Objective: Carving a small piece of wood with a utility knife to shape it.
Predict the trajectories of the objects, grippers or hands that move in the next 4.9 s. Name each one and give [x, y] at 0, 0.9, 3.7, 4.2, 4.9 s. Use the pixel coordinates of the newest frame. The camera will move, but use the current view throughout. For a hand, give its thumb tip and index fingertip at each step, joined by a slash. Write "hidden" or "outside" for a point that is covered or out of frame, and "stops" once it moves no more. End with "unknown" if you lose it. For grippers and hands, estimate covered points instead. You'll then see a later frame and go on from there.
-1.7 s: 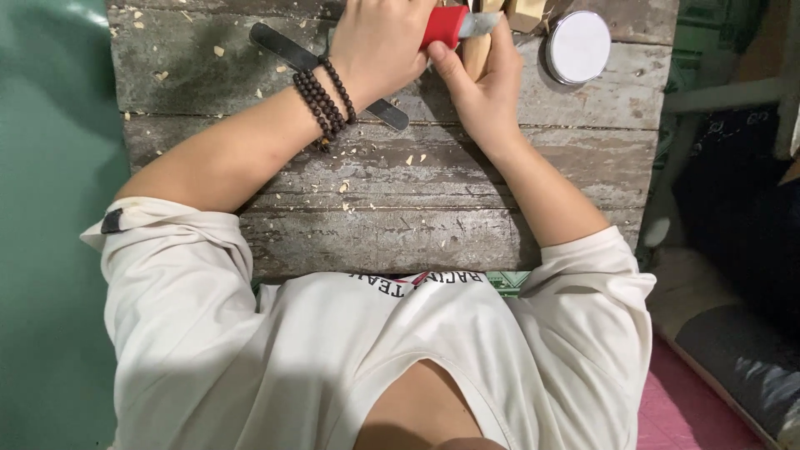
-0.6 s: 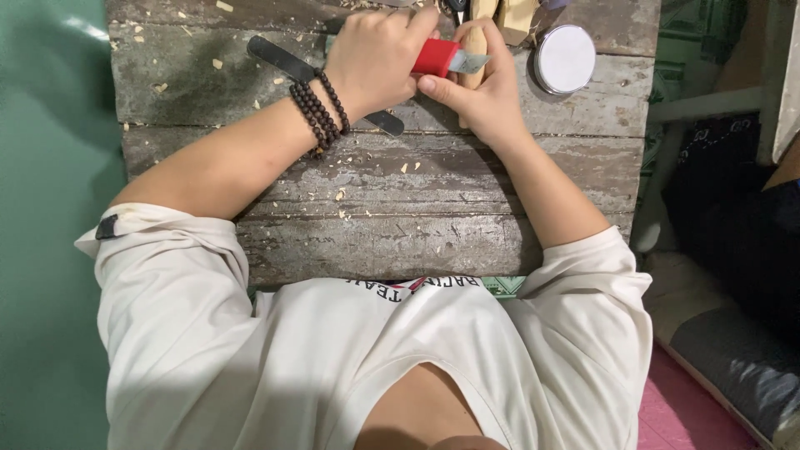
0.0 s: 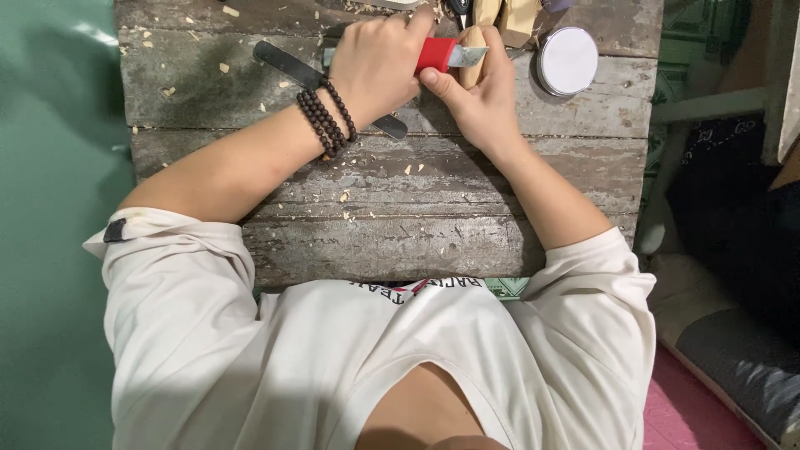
small rounded wood piece: [471, 59] [473, 66] [488, 63] [484, 55] [484, 52]
right hand: [425, 70]/[454, 54] [435, 65]/[453, 54] [437, 59]/[489, 22] [448, 70]/[464, 32] [433, 72]/outside

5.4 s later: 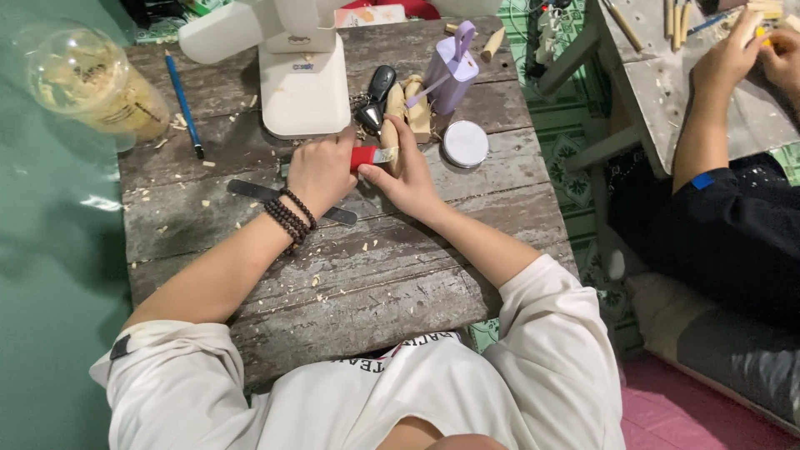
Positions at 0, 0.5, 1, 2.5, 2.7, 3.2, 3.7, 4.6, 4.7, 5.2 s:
right hand: [359, 169]/[387, 115] [363, 160]/[389, 112] [365, 167]/[391, 111] [361, 171]/[382, 124] [360, 172]/[379, 125] [361, 174]/[383, 128] [361, 173]/[385, 136] [362, 167]/[386, 127] stops

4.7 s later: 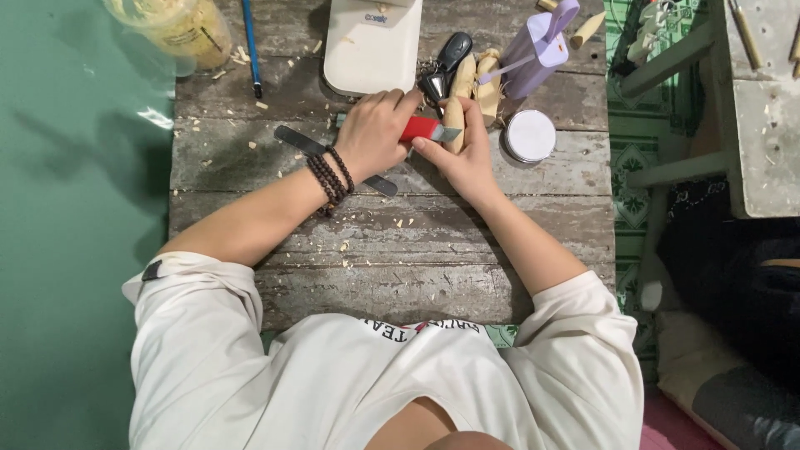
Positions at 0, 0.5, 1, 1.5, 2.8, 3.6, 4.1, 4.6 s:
right hand: [416, 140]/[450, 101] [423, 133]/[449, 102] [424, 131]/[460, 95] [423, 133]/[460, 87] [419, 132]/[462, 90] [423, 131]/[459, 90] stops

